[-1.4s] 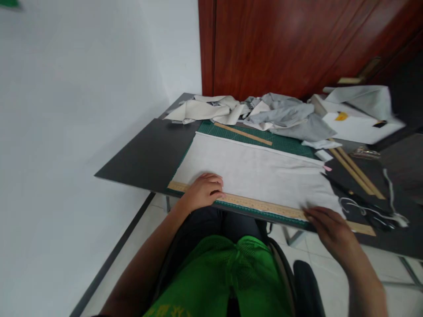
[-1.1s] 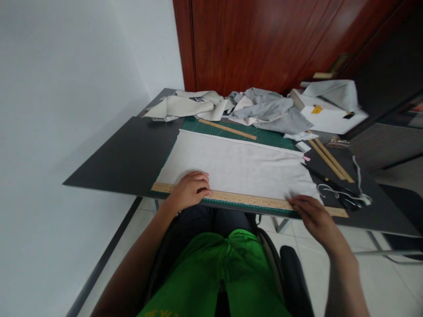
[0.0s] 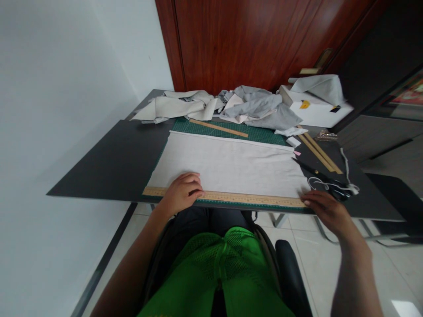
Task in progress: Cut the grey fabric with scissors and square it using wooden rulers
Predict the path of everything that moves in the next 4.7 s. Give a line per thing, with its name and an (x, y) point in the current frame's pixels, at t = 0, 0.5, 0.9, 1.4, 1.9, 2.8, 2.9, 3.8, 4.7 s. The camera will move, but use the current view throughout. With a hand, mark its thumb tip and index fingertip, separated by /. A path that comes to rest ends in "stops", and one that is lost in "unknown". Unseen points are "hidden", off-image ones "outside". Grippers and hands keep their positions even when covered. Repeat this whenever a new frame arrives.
left hand: (202, 191)/(203, 194) (204, 192)/(202, 194) (206, 197)/(202, 195) (206, 199)/(202, 196) (207, 199)/(202, 196) (207, 199)/(202, 197) (205, 198)/(203, 197) (204, 201)/(203, 200) (207, 204)/(196, 197)
right hand: (307, 202)/(303, 198) (307, 202)/(303, 201) (302, 205)/(299, 199) (275, 200)/(268, 196) (275, 203)/(270, 196) (275, 204)/(271, 198) (276, 204)/(271, 198) (253, 205)/(249, 201) unknown

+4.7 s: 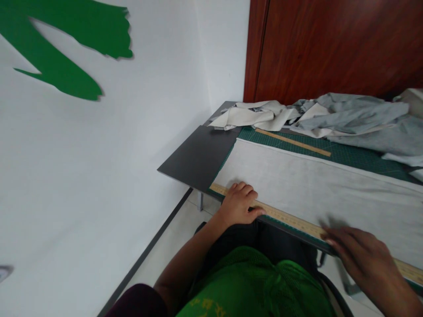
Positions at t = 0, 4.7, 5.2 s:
left hand: (267, 215)/(255, 203) (269, 174)/(256, 156) (287, 160)/(269, 145)

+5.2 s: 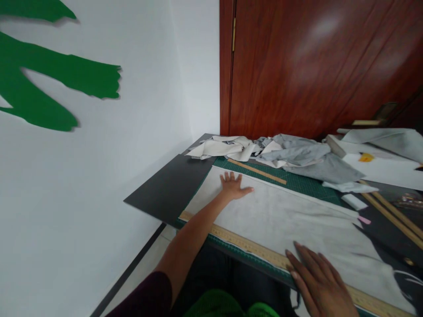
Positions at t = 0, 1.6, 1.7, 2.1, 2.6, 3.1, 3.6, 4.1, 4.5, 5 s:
long wooden ruler: (268, 255) (263, 256) (258, 253) (263, 252) stops
short wooden ruler: (256, 171) (256, 171) (256, 171) (255, 169) (255, 167) (255, 191) (259, 191) (263, 186) (264, 181) (265, 180)
left hand: (254, 190)/(240, 175) (258, 269)/(258, 252) (255, 259)/(256, 250) (248, 255)/(254, 246) stops

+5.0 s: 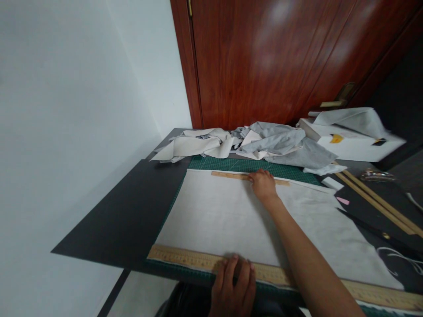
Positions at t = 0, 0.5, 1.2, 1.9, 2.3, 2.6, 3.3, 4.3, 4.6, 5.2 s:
long wooden ruler: (261, 272) (263, 273) (264, 275) (263, 273) (264, 273) (265, 274) (265, 277) stops
short wooden ruler: (250, 178) (249, 175) (244, 175) (241, 175) (245, 175) (245, 175) (246, 181) stops
left hand: (248, 282)/(252, 269) (249, 284)/(252, 269) (248, 281)/(252, 270) (249, 280)/(252, 270) (250, 279)/(251, 269) (250, 283)/(252, 269) (255, 285)/(255, 272) (263, 280)/(249, 270) (266, 281)/(246, 270) (248, 276)/(237, 270)
right hand: (253, 178)/(249, 179) (255, 178)/(249, 174) (244, 182)/(237, 175) (245, 180)/(242, 179) (249, 179)/(245, 178) (250, 182)/(246, 182) (237, 191)/(235, 181) (281, 297)/(272, 275) (284, 301)/(274, 276) (281, 301)/(273, 273)

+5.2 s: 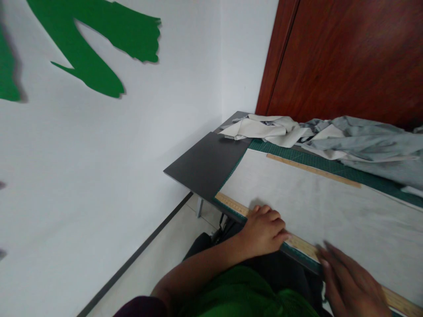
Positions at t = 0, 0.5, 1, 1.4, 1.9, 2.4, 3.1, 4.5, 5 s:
left hand: (290, 239)/(279, 232) (290, 239)/(276, 230) (284, 230)/(273, 226) (284, 230)/(274, 226) (284, 230)/(274, 227) (286, 231)/(274, 227) (234, 210)/(237, 204) (230, 201)/(232, 197) (240, 207)/(239, 196)
right hand: (322, 270)/(318, 249) (324, 272)/(319, 250) (322, 273)/(318, 253) (323, 273)/(318, 251) (324, 273)/(319, 252) (326, 274)/(321, 251) (325, 274)/(320, 252) (325, 264)/(321, 249) (325, 259)/(320, 246)

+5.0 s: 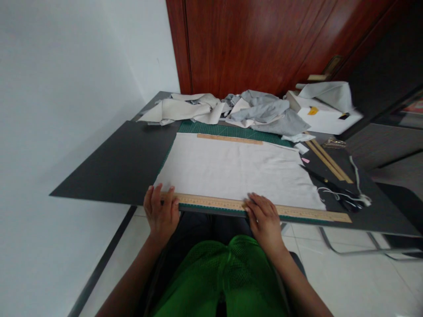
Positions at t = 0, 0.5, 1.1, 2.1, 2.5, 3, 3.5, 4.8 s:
long wooden ruler: (240, 205) (241, 205) (240, 205) (242, 206) (242, 208) (236, 211) (232, 211) (224, 208)
left hand: (177, 200)/(174, 190) (210, 212)/(205, 193) (210, 212)/(205, 192) (212, 213)/(205, 194) (212, 216)/(204, 196) (210, 219)/(203, 199) (206, 221)/(202, 200) (182, 167)/(171, 157)
right hand: (248, 209)/(243, 202) (249, 209)/(244, 201) (267, 207)/(267, 204) (264, 208)/(268, 206) (262, 212)/(259, 204) (214, 220)/(215, 205) (215, 220)/(204, 211) (211, 213)/(201, 208)

